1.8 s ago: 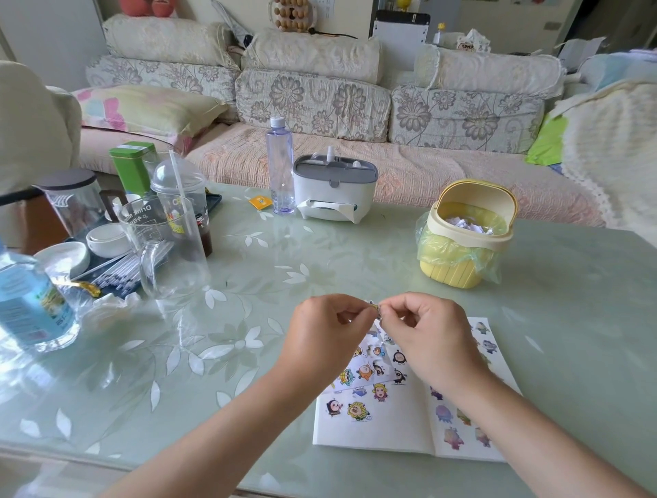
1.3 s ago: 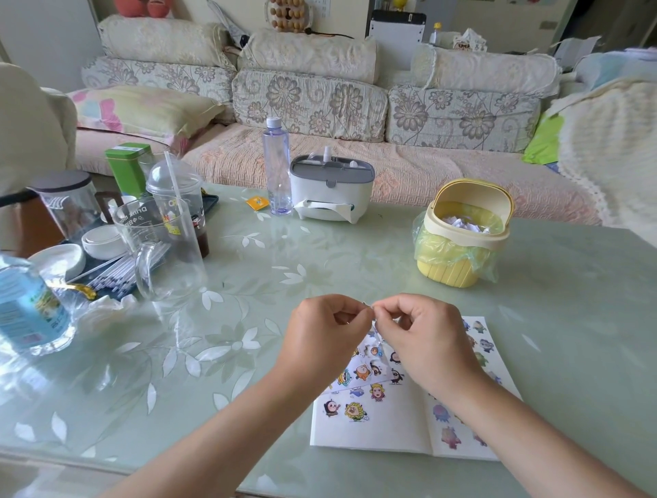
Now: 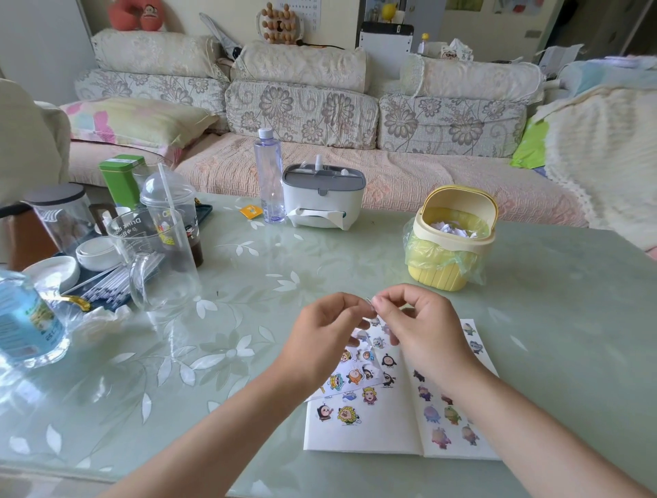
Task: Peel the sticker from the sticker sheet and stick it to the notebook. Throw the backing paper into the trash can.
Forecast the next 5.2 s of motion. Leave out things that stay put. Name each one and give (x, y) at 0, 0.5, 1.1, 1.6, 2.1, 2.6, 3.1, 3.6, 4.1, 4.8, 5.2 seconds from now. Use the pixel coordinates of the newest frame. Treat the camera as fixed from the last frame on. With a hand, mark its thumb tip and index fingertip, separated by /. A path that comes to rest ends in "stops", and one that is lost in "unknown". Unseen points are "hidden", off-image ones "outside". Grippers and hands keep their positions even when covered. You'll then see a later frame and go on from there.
green and yellow cartoon sticker: (370, 305) (377, 293) (379, 273) (374, 284) (376, 304) (367, 332) (383, 369) (392, 402) stops
small white backing paper: (374, 303) (404, 284) (445, 221) hidden hidden hidden hidden hidden hidden hidden hidden
left hand: (362, 309)/(373, 315) (367, 295)/(376, 307) (374, 272)/(376, 284) (370, 289)/(378, 295) (356, 295)/(370, 314) (353, 333)/(358, 347) (355, 377)/(366, 360) (384, 416)/(388, 366) (383, 423)/(386, 368) (369, 424)/(392, 418) (369, 434)/(390, 413)
right hand: (375, 298)/(373, 307) (414, 278)/(408, 285) (450, 214)/(449, 205) (394, 293)/(386, 274) (382, 306)/(385, 309) (377, 322)/(375, 321) (389, 366)/(395, 378) (398, 393)/(411, 407) (386, 395)/(395, 405) (426, 432)/(399, 414) (424, 435)/(393, 397)

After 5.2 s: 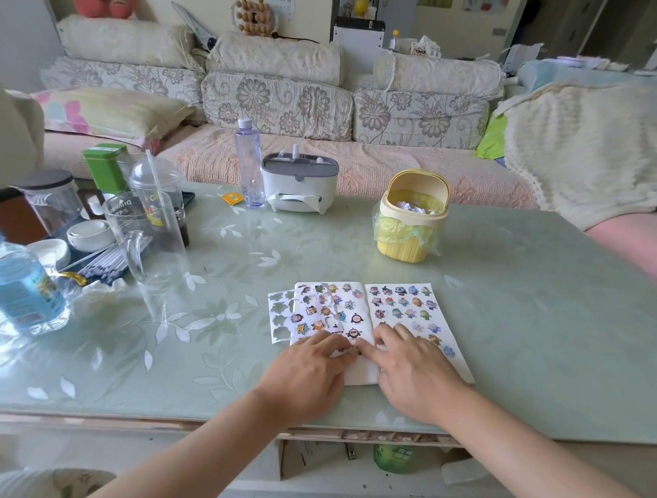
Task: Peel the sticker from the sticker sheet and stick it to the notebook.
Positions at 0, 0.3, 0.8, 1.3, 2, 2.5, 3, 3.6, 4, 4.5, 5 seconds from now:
white cartoon sticker sheet: (305, 312) (305, 312) (305, 312) (305, 312) (315, 315) (322, 314) (321, 292) (307, 266) (311, 245) (335, 266) (351, 301)
left hand: (340, 369)/(358, 354) (350, 377)/(357, 353) (353, 373)/(354, 350) (358, 371)/(362, 348) (312, 321)/(320, 295) (305, 311)/(307, 300) (322, 294)/(328, 304) (314, 276)/(322, 286) (328, 256)/(328, 268) (324, 264)/(327, 274) (326, 263)/(333, 281)
right hand: (383, 366)/(361, 343) (386, 373)/(368, 355) (380, 368)/(364, 348) (375, 366)/(361, 341) (347, 319)/(338, 305) (321, 313)/(313, 302) (337, 291)/(335, 287) (318, 281)/(319, 280) (334, 259)/(331, 261) (333, 269)/(327, 231) (332, 269)/(333, 242)

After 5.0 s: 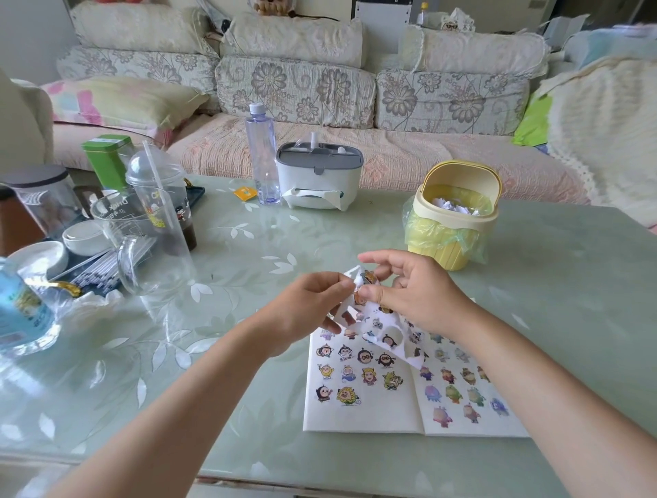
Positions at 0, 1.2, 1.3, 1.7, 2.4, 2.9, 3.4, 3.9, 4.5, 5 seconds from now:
white cartoon sticker sheet: (380, 320) (407, 311) (405, 313) (372, 316) (362, 312) (367, 318) (369, 332) (376, 332) stops
orange cartoon sticker: hidden hidden hidden hidden hidden hidden (376, 317) (371, 292) (378, 285) (377, 288)
left hand: (351, 280)/(360, 303) (394, 282)/(395, 295) (392, 284)/(392, 302) (367, 303)/(372, 318) (340, 296)/(356, 293) (356, 334)/(369, 331) (354, 310)/(365, 308) (370, 298)/(370, 305) (381, 286)/(380, 292) (371, 277)/(378, 285)
right hand: (360, 288)/(360, 253) (404, 291)/(406, 293) (405, 296)/(404, 296) (376, 305)/(378, 306) (371, 329)/(366, 329) (372, 340)/(372, 347) (385, 320)/(384, 319) (390, 292)/(383, 283) (382, 287)/(381, 284) (384, 285)/(380, 296)

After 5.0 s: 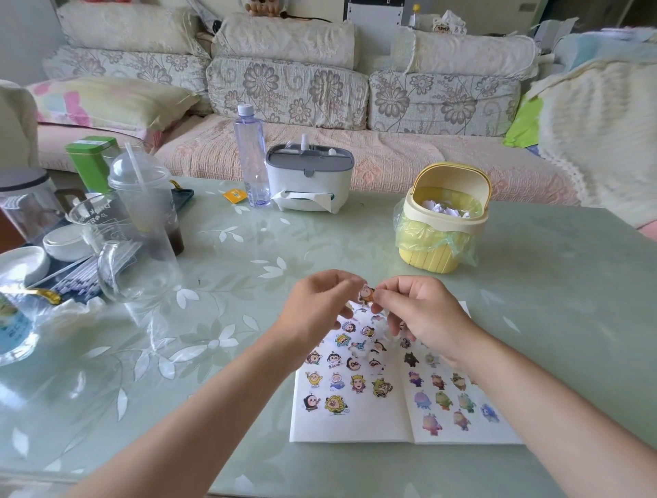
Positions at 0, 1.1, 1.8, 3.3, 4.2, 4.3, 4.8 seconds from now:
orange cartoon sticker: (365, 294) (372, 294) (369, 285) (371, 296) (375, 288) stops
left hand: (359, 282)/(367, 290) (366, 289)/(368, 301) (367, 282)/(368, 294) (371, 297)/(367, 311) (370, 288)/(367, 286) (373, 285)/(375, 290) (373, 284)/(375, 297)
right hand: (373, 290)/(368, 301) (377, 295)/(375, 299) (377, 285)/(375, 289) (379, 296)/(379, 311) (380, 285)/(378, 294) stops

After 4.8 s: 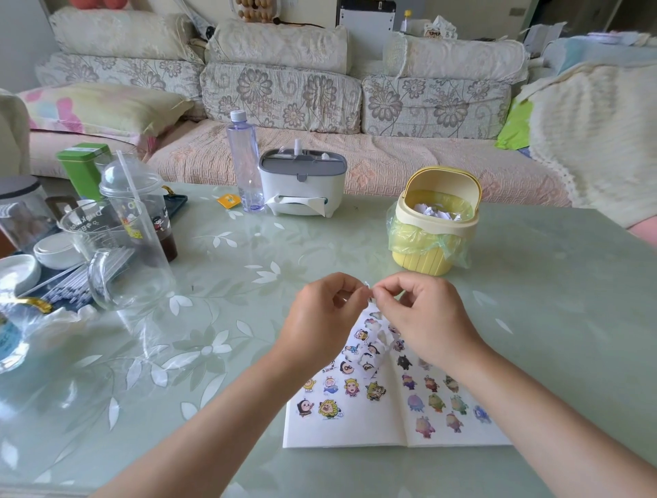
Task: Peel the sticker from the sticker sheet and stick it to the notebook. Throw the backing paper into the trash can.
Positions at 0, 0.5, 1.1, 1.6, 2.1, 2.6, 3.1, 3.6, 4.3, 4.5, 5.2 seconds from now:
orange cartoon sticker: (370, 291) (373, 284) (380, 270) (367, 253) (361, 264) (353, 301) (356, 335) (362, 334) (359, 411) (356, 413) hidden
small white backing paper: hidden (377, 285) (391, 268) (428, 191) hidden hidden hidden hidden hidden hidden hidden
left hand: (365, 287)/(367, 301) (368, 283)/(372, 295) (373, 270)/(376, 277) (361, 250)/(359, 260) (353, 264)/(349, 269) (359, 313)/(350, 288) (347, 336)/(351, 351) (355, 341)/(361, 341) (327, 399)/(352, 376) (324, 400)/(352, 375) (335, 433)/(356, 413)
right hand: (376, 292)/(372, 300) (376, 280)/(373, 286) (398, 264)/(396, 276) (432, 193)/(428, 191) (368, 243)/(368, 269) (359, 298)/(362, 313) (365, 319)/(364, 338) (373, 330)/(373, 342) (356, 405)/(373, 417) (354, 405)/(376, 415) (356, 411)/(359, 405)

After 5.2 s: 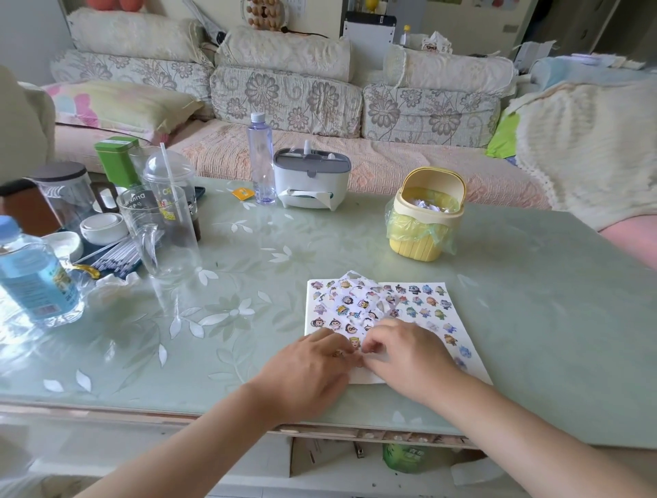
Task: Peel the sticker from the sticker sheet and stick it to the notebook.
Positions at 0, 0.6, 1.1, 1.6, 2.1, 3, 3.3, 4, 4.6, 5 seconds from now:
white cartoon sticker sheet: (354, 303) (354, 303) (354, 303) (354, 303) (354, 303) (354, 303) (354, 303) (363, 297) (356, 270) (348, 257)
left hand: (343, 371)/(360, 358) (353, 387)/(360, 376) (352, 377)/(361, 363) (357, 394)/(363, 367) (347, 380)/(359, 368) (350, 376)/(357, 358) (346, 338)/(356, 334) (337, 285)/(328, 258) (337, 266)/(338, 270) (349, 263)/(355, 270)
right hand: (360, 355)/(363, 352) (378, 386)/(357, 350) (386, 398)/(368, 375) (380, 394)/(362, 355) (377, 396)/(363, 362) (374, 391)/(358, 362) (378, 328)/(369, 312) (373, 280)/(365, 267) (373, 268)/(378, 236) (359, 269)/(353, 259)

